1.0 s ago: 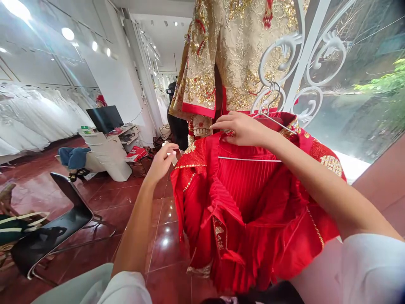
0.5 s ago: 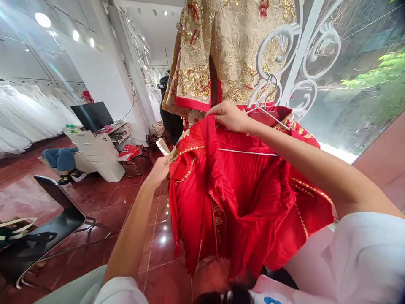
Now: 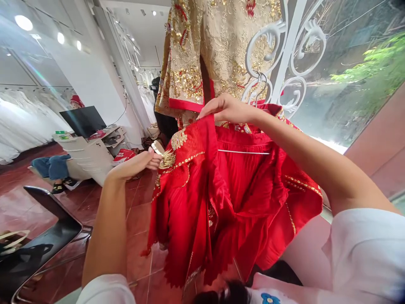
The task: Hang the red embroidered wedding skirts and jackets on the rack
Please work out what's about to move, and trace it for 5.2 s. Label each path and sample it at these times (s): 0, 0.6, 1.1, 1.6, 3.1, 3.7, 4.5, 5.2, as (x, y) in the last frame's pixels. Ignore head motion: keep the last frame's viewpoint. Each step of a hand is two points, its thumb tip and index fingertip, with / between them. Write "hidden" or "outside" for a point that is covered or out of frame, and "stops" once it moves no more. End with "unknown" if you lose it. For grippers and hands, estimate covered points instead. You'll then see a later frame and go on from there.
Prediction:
red embroidered pleated skirt: (225, 198) (233, 195) (237, 195) (239, 188) (229, 178) (236, 180) (239, 182) (238, 179)
right hand: (204, 121)/(198, 122) (283, 124)/(279, 122) (292, 118)/(288, 128) (278, 117)/(274, 126) (235, 221)/(233, 229) (241, 189)/(239, 198) (245, 197)/(244, 197) (246, 211)/(246, 214)

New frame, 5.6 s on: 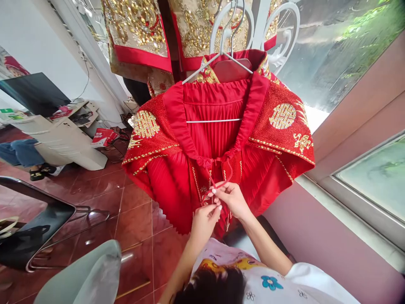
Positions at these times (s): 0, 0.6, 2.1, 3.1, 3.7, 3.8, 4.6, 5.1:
red embroidered pleated skirt: (215, 152) (215, 151) (218, 152) (219, 154) (219, 153) (220, 153) (222, 161) (217, 168)
left hand: (217, 207)/(220, 213) (222, 192)/(213, 187) (212, 190)/(209, 184) (158, 187)/(168, 198) (212, 192)/(216, 191) (212, 198)/(215, 198) unknown
right hand: (212, 190)/(212, 190) (223, 186)/(224, 187) (212, 193)/(213, 197) (219, 187)/(225, 196) (221, 191)/(223, 198) (221, 189)/(222, 197) (326, 91)/(324, 106) (262, 107)/(250, 89)

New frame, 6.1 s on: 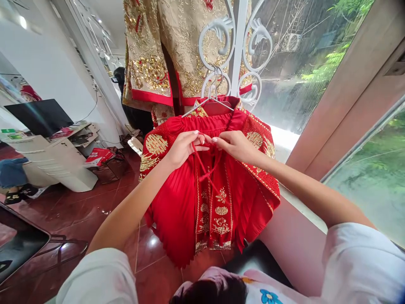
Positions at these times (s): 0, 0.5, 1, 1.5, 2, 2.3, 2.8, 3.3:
left hand: (202, 132)/(201, 144) (204, 136)/(198, 152) (200, 147)/(191, 153) (174, 120)/(156, 134) (178, 116)/(179, 113) (217, 116)/(211, 120) (209, 125)/(210, 126) (197, 126)/(194, 122)
right hand: (213, 137)/(220, 148) (227, 143)/(222, 146) (223, 142)/(225, 146) (246, 116)/(250, 125) (232, 131)/(225, 131) (217, 119)/(210, 114) (217, 121)/(217, 124) (224, 119)/(225, 120)

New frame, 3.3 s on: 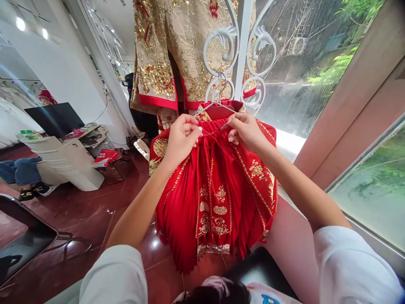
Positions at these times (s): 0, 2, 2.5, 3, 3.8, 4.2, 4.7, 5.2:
red embroidered pleated skirt: (214, 186) (212, 180) (216, 187) (210, 186) (196, 186) (205, 187) (204, 183) (207, 183)
left hand: (201, 129)/(198, 126) (156, 206)/(159, 194) (175, 209)/(176, 214) (152, 181)/(155, 176) (148, 149)/(145, 150) (207, 145)/(196, 143) (195, 128)/(194, 131) (192, 127)/(186, 141)

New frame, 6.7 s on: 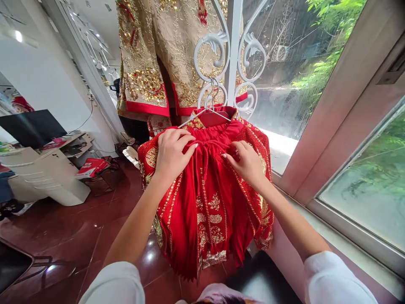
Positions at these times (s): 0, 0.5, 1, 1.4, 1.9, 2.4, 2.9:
red embroidered pleated skirt: (206, 194) (208, 196) (211, 204) (212, 194) (207, 194) (204, 190) (210, 188)
left hand: (195, 143)/(197, 140) (201, 142)/(198, 146) (197, 142)/(187, 155) (163, 140)/(161, 135) (164, 135)/(167, 138) (212, 143)/(212, 134) (205, 123)/(212, 110)
right hand: (226, 154)/(229, 152) (236, 124)/(228, 128) (244, 119)/(248, 128) (256, 128)/(254, 125) (255, 130)/(254, 136) (260, 144)/(263, 145) (276, 107)/(279, 115)

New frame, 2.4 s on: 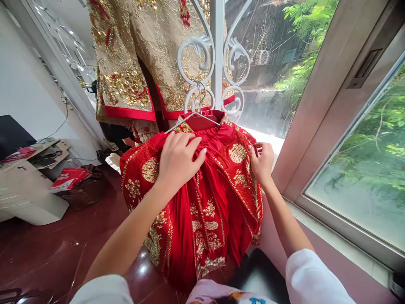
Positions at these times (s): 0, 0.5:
left hand: (201, 149)/(201, 139) (193, 128)/(200, 115)
right hand: (249, 147)/(252, 147) (262, 111)/(266, 118)

